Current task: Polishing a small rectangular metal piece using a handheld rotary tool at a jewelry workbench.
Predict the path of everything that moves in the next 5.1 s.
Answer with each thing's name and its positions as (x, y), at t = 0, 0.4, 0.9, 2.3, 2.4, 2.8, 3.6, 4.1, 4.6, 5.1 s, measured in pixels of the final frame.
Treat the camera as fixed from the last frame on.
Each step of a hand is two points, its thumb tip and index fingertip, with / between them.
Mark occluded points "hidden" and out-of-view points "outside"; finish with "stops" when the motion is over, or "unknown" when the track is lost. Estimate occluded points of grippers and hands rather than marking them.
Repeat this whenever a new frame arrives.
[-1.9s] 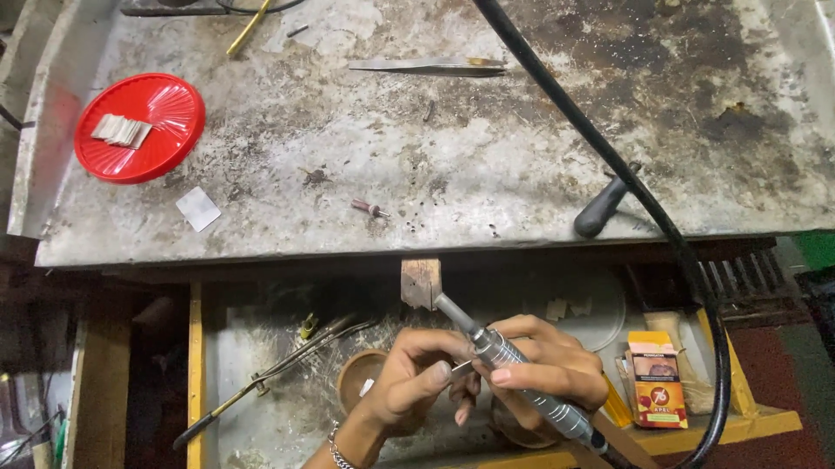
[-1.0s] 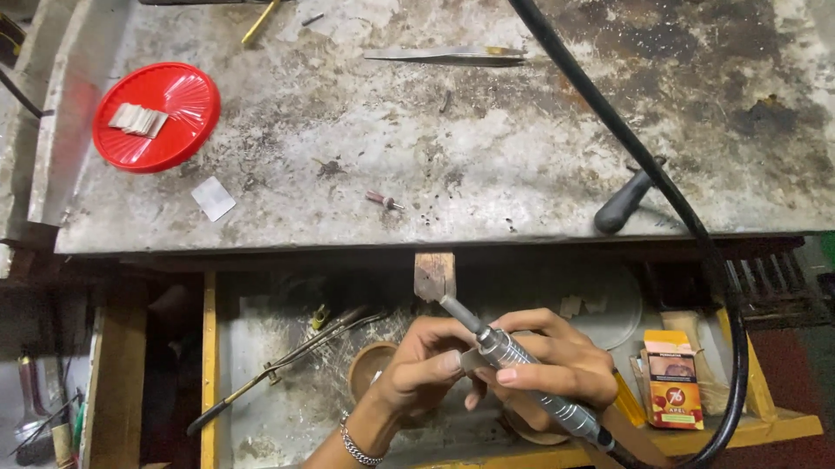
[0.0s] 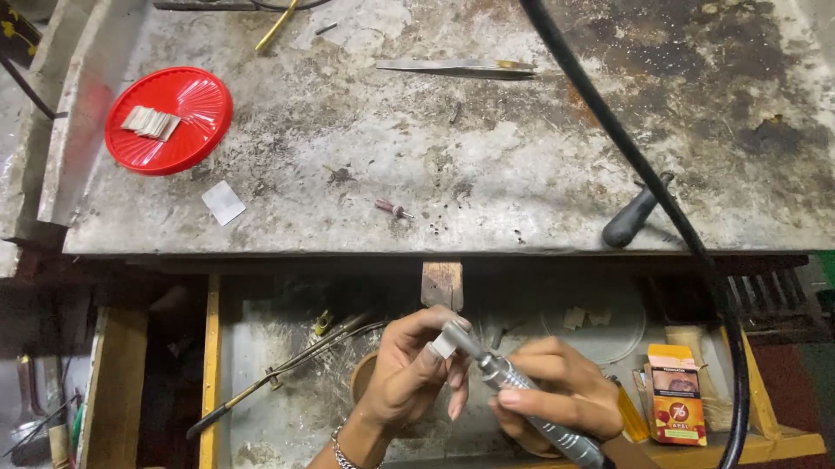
silver rotary tool handpiece: (532, 408) (525, 403) (524, 404) (533, 408) (531, 407) (538, 406) (624, 415) (637, 404) (625, 404) (620, 400)
small rectangular metal piece: (444, 345) (443, 346) (442, 345) (439, 351) (440, 352) (446, 352) (469, 408) hidden hidden hidden
left hand: (440, 355)/(465, 330) (439, 352)/(461, 328) (439, 353)/(459, 329) (431, 364)/(456, 332) (433, 362)/(464, 339) (444, 358)/(474, 356) (431, 331)/(482, 341) (475, 365)/(486, 350) (440, 384)/(457, 376) (452, 383)/(465, 365)
right hand: (495, 411)/(500, 394) (487, 407)/(493, 393) (487, 407)/(494, 392) (489, 406)/(503, 392) (487, 406)/(501, 395) (494, 405)/(509, 395) (579, 401)/(613, 399) (598, 395)/(624, 388) (584, 397)/(607, 388) (581, 396)/(605, 388)

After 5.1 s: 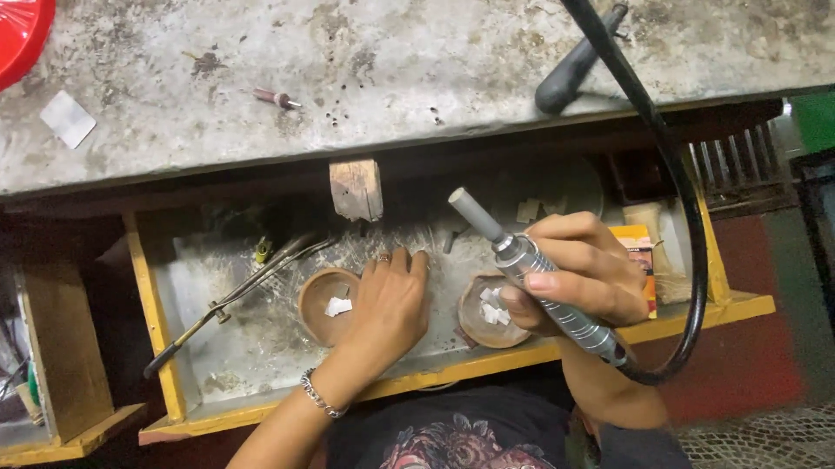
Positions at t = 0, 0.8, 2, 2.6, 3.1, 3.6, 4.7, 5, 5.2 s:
silver rotary tool handpiece: (548, 289) (644, 302) (676, 257) (552, 265) (480, 280) (446, 250) (447, 241) (440, 233) (429, 241)
small rectangular metal piece: hidden hidden hidden (431, 254) (396, 263) (379, 243) (380, 227) (381, 222) (375, 211)
left hand: (404, 292)/(416, 272) (490, 320)/(492, 309) (531, 221)/(517, 227) (416, 253)/(424, 240) (393, 288)/(397, 263) (368, 253)/(381, 229) (370, 234)/(388, 225) (379, 237)/(394, 227) (367, 218)/(382, 225)
right hand: (508, 290)/(530, 278) (589, 321)/(635, 295) (631, 255)/(667, 240) (505, 252)/(517, 262) (413, 276)/(433, 273) (401, 241)/(399, 239) (407, 246)/(413, 220) (393, 218)/(397, 210) (389, 231)/(383, 218)

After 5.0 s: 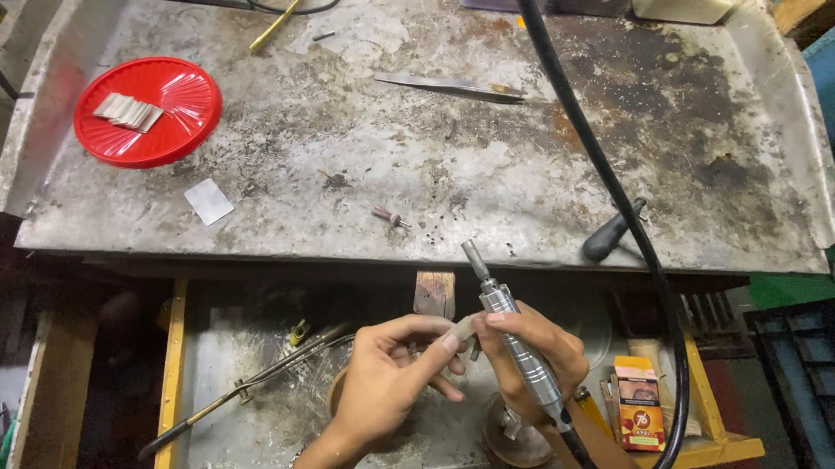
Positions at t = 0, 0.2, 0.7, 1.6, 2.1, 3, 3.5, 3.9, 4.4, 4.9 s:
silver rotary tool handpiece: (521, 345) (516, 351) (518, 381) (508, 381) (506, 383) (499, 387) (507, 381) (505, 381) (500, 387) (540, 374)
small rectangular metal piece: (463, 328) (449, 317) (444, 310) stops
left hand: (459, 341)/(465, 333) (446, 322)/(452, 330) (439, 316)/(449, 316) (438, 315)/(444, 322) stops
right hand: (476, 326)/(488, 321) (474, 337)/(483, 327) (488, 375)/(485, 361) (478, 369)/(487, 340) (474, 373)/(485, 344) (469, 373)/(479, 350) (476, 368)/(488, 342) (476, 366)/(485, 339) (469, 381)/(482, 348) (511, 367)/(527, 335)

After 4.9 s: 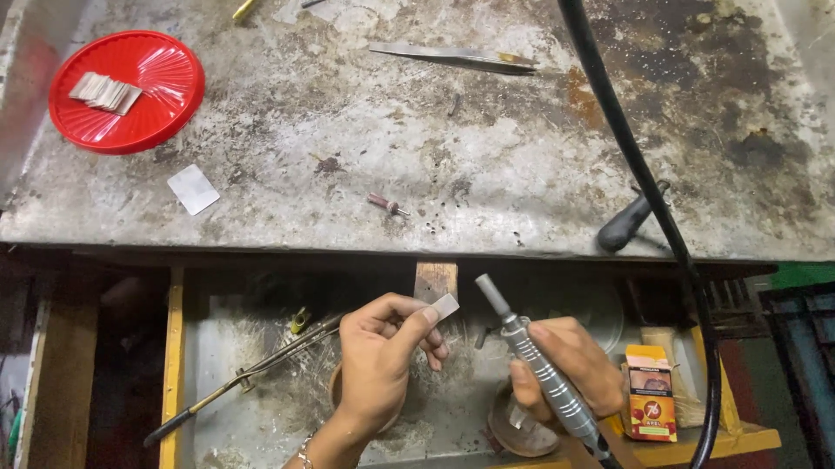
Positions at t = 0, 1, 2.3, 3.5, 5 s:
silver rotary tool handpiece: (545, 373) (528, 384) (515, 386) (517, 385) (508, 394)
right hand: (514, 365)/(532, 331) (493, 370)/(506, 337) (478, 376)/(491, 345) (477, 376)/(492, 340) (472, 387)/(484, 353)

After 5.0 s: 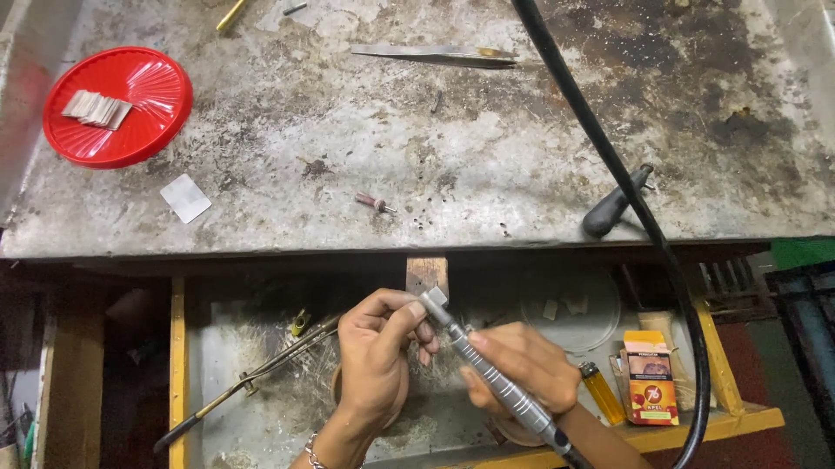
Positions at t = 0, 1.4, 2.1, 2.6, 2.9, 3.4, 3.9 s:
silver rotary tool handpiece: (498, 382) (507, 373) (505, 378) (510, 377) (509, 375) (501, 379) (518, 370)
right hand: (464, 377)/(474, 344) (470, 367)/(486, 338) (472, 378)/(486, 349) (478, 383)/(491, 347) (479, 387)/(490, 347) (470, 369)/(483, 348) (483, 364)/(500, 334)

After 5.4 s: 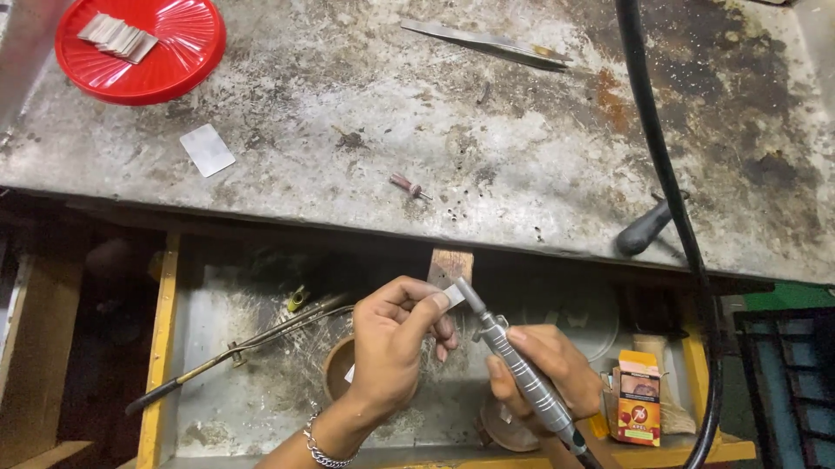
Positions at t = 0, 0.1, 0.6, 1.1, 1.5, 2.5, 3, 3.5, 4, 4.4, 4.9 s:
silver rotary tool handpiece: (522, 373) (514, 383) (522, 371) (511, 382) (512, 382) (545, 374) (532, 372) (528, 373) (529, 373) (535, 373) (537, 376)
right hand: (494, 360)/(510, 334) (483, 376)/(501, 346) (493, 360)/(509, 336) (478, 367)/(498, 344) (477, 385)/(504, 351) (510, 372)/(533, 339) (499, 368)/(516, 335) (494, 362)/(515, 335) (495, 357)/(513, 335) (501, 360)/(524, 335) (504, 372)/(528, 346)

